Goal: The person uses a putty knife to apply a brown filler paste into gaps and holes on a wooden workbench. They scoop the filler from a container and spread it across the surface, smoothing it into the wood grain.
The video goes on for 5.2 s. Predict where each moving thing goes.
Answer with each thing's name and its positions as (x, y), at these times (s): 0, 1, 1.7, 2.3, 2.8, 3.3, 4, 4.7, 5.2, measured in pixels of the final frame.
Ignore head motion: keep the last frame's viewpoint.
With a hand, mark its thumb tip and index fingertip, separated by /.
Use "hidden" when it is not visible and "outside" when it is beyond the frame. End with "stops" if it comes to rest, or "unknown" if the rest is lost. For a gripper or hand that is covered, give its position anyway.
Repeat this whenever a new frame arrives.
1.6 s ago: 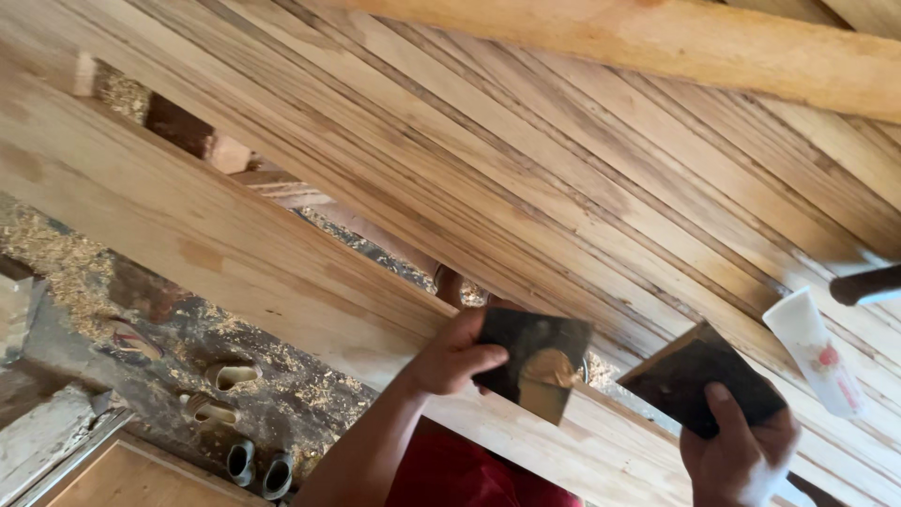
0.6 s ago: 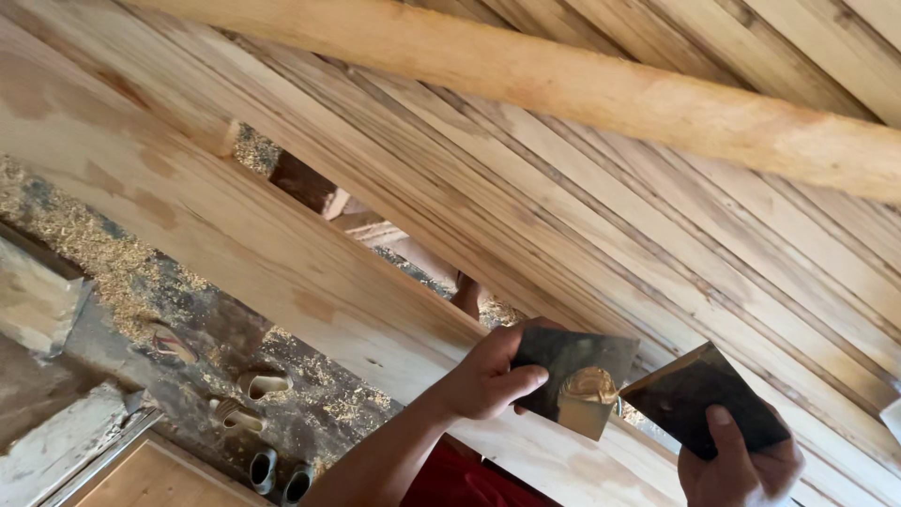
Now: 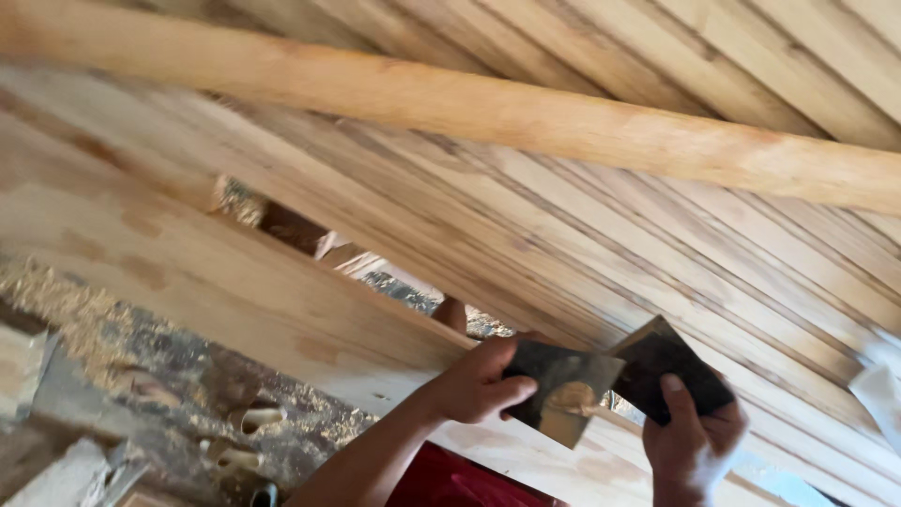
square metal plate with filler blob: (560, 389) (728, 486) outside outside outside outside outside outside outside
dark metal putty scraper: (667, 369) outside outside outside outside outside outside outside outside
left hand: (527, 387)/(554, 345) (725, 483)/(732, 457) outside outside outside outside outside outside outside
right hand: (665, 381)/(671, 369) outside outside outside outside outside outside outside outside

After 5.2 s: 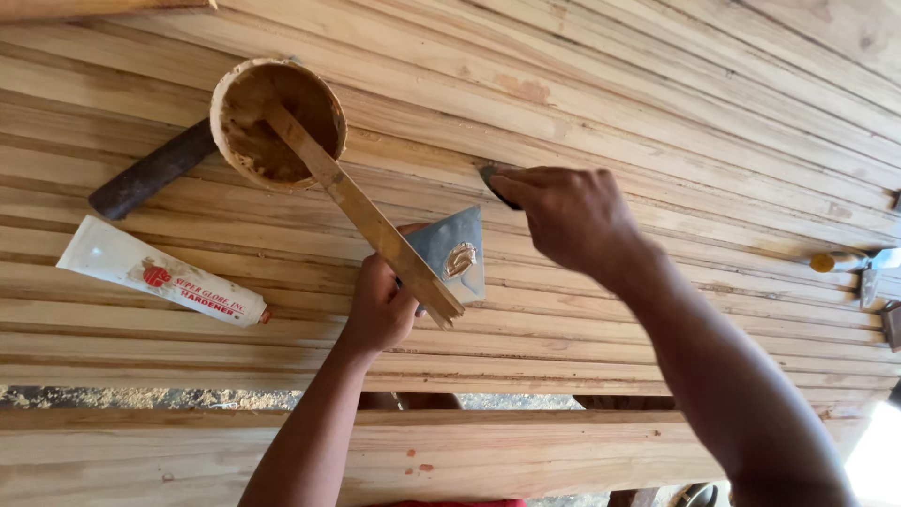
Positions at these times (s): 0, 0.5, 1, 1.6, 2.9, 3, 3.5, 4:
square metal plate with filler blob: (445, 258) (441, 252) (460, 229) (428, 267) (429, 263) (428, 265) (478, 283) (504, 293)
dark metal putty scraper: (503, 186) (561, 179) (513, 293) (504, 169) (543, 204) (538, 237) (566, 339) (580, 368)
left hand: (431, 268)/(441, 237) (422, 260)/(429, 232) (423, 245)/(433, 226) (417, 286)/(411, 241) (417, 288)/(412, 248) (414, 291)/(410, 253) (457, 296)/(455, 258) (484, 305)/(487, 268)
right hand: (532, 190)/(492, 181) (567, 171)/(536, 158) (551, 299)/(532, 276) (521, 177)/(499, 167) (550, 205)/(515, 197) (551, 243)/(519, 229) (570, 350)/(558, 323) (581, 378)/(581, 348)

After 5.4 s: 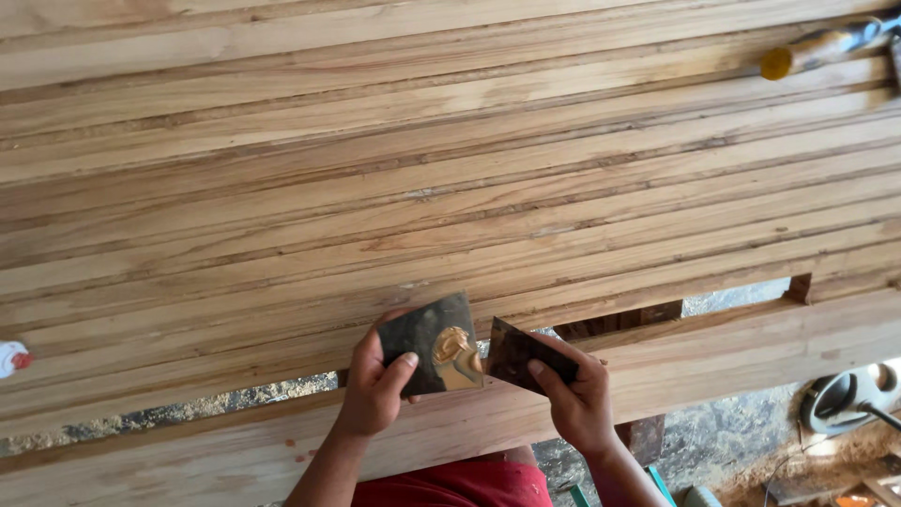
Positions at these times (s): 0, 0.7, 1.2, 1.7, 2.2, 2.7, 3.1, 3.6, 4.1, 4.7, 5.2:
square metal plate with filler blob: (431, 345) (412, 323) (390, 297) (337, 285) (330, 291) (392, 281) (386, 302) (453, 318) (445, 359) (393, 431) (404, 498)
dark metal putty scraper: (529, 359) (519, 315) (441, 308) (450, 230) (479, 269) (445, 286) (506, 307) (532, 363) (546, 365) (549, 383) (553, 441)
left hand: (410, 356)/(416, 314) (389, 331)/(399, 288) (368, 307)/(381, 264) (317, 305)/(318, 262) (311, 312)/(311, 268) (357, 297)/(367, 252) (358, 313)/(366, 269) (431, 323)/(439, 283) (427, 364)/(431, 323) (372, 444)/(379, 407) outside/(379, 483)
right hand: (535, 363)/(530, 336) (534, 323)/(510, 299) (463, 343)/(421, 326) (490, 220)/(431, 217) (504, 273)/(467, 266) (468, 316)/(450, 290) (521, 333)/(510, 295) (538, 365)/(530, 343) (556, 357)/(549, 335) (566, 374)/(562, 351) (569, 437)/(559, 418)

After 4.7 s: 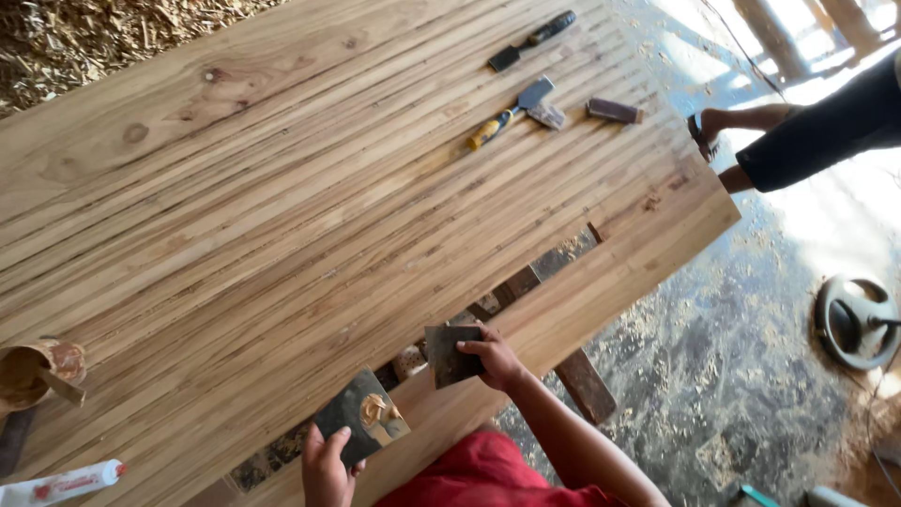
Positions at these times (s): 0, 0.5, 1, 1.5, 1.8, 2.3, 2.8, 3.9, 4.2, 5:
square metal plate with filler blob: (359, 418) (366, 439) (397, 480) (371, 476) (350, 480) (326, 493) (322, 464) (381, 452) (462, 451) (666, 484)
dark metal putty scraper: (455, 353) (472, 388) (510, 448) (499, 442) (463, 452) (440, 422) (447, 397) (509, 431) (574, 447) (741, 469)
left hand: (346, 429)/(345, 407) (349, 450)/(346, 433) (385, 480)/(388, 459) (355, 483)/(355, 455) (336, 489)/(338, 463) (312, 500)/(312, 476) (304, 471)/(308, 459) (365, 457)/(368, 434) (445, 454)/(436, 421) (656, 480)/(635, 464)
right hand: (460, 342)/(454, 331) (478, 378)/(469, 371) (518, 446)/(512, 431) (503, 438)/(496, 419) (467, 447)/(459, 427) (442, 419)/(437, 402) (439, 387)/(435, 373) (497, 412)/(484, 390) (568, 415)/(557, 396) (712, 437)/(702, 421)

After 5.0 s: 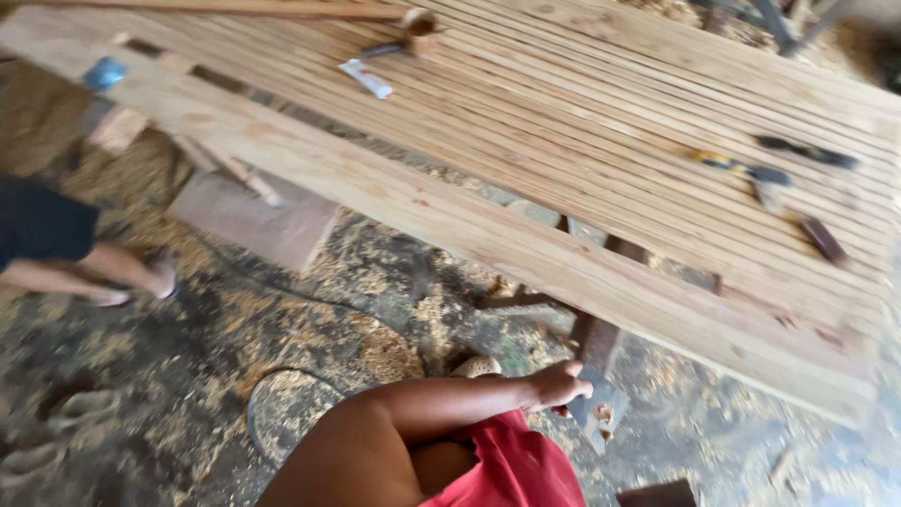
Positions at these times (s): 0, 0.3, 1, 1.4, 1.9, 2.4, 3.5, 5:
square metal plate with filler blob: (595, 407) (637, 429) (855, 464) outside outside outside (870, 298) (839, 333)
dark metal putty scraper: (656, 496) outside outside outside outside outside outside (869, 268)
left hand: (594, 391)/(588, 376) (639, 414)/(636, 414) (857, 444)/(853, 443) outside outside outside (868, 303)/(842, 291) (832, 334)/(822, 327)
right hand: (659, 445)/(661, 433) outside outside outside outside outside outside (887, 272)/(866, 269)

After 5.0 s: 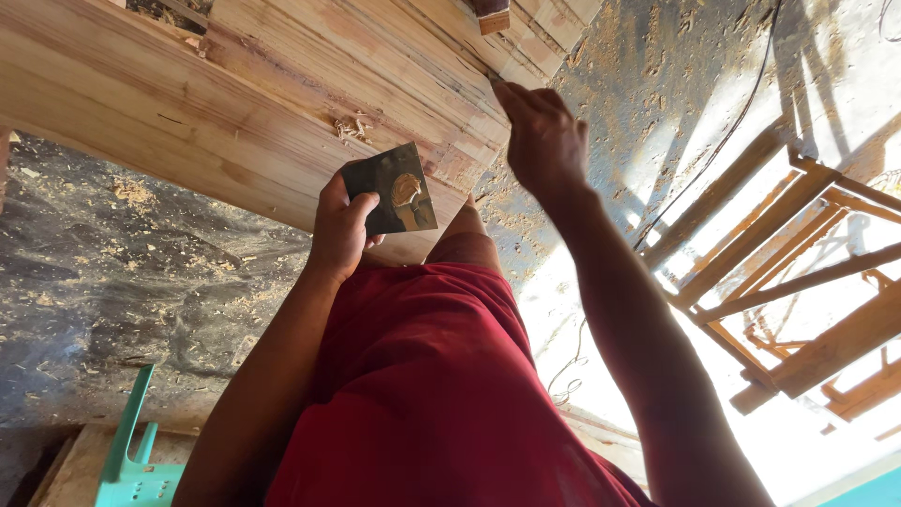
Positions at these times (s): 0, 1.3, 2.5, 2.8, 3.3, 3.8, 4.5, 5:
square metal plate with filler blob: (390, 192) (412, 165) (405, 152) (401, 167) (392, 168) (395, 169) (428, 163) (436, 167)
dark metal putty scraper: (497, 85) (505, 79) (524, 107) (510, 87) (544, 74) (521, 56) (532, 97) (539, 122)
left hand: (374, 194)/(378, 175) (393, 176)/(392, 149) (390, 163)/(384, 139) (386, 176)/(381, 151) (377, 178)/(372, 154) (380, 179)/(376, 153) (412, 167)/(418, 139) (418, 168)/(417, 146)
right hand: (514, 101)/(493, 85) (521, 98)/(501, 79) (543, 120)/(525, 107) (526, 98)/(510, 78) (556, 82)/(541, 60) (544, 66)/(527, 50) (487, 68)/(485, 45) (503, 82)/(484, 66)

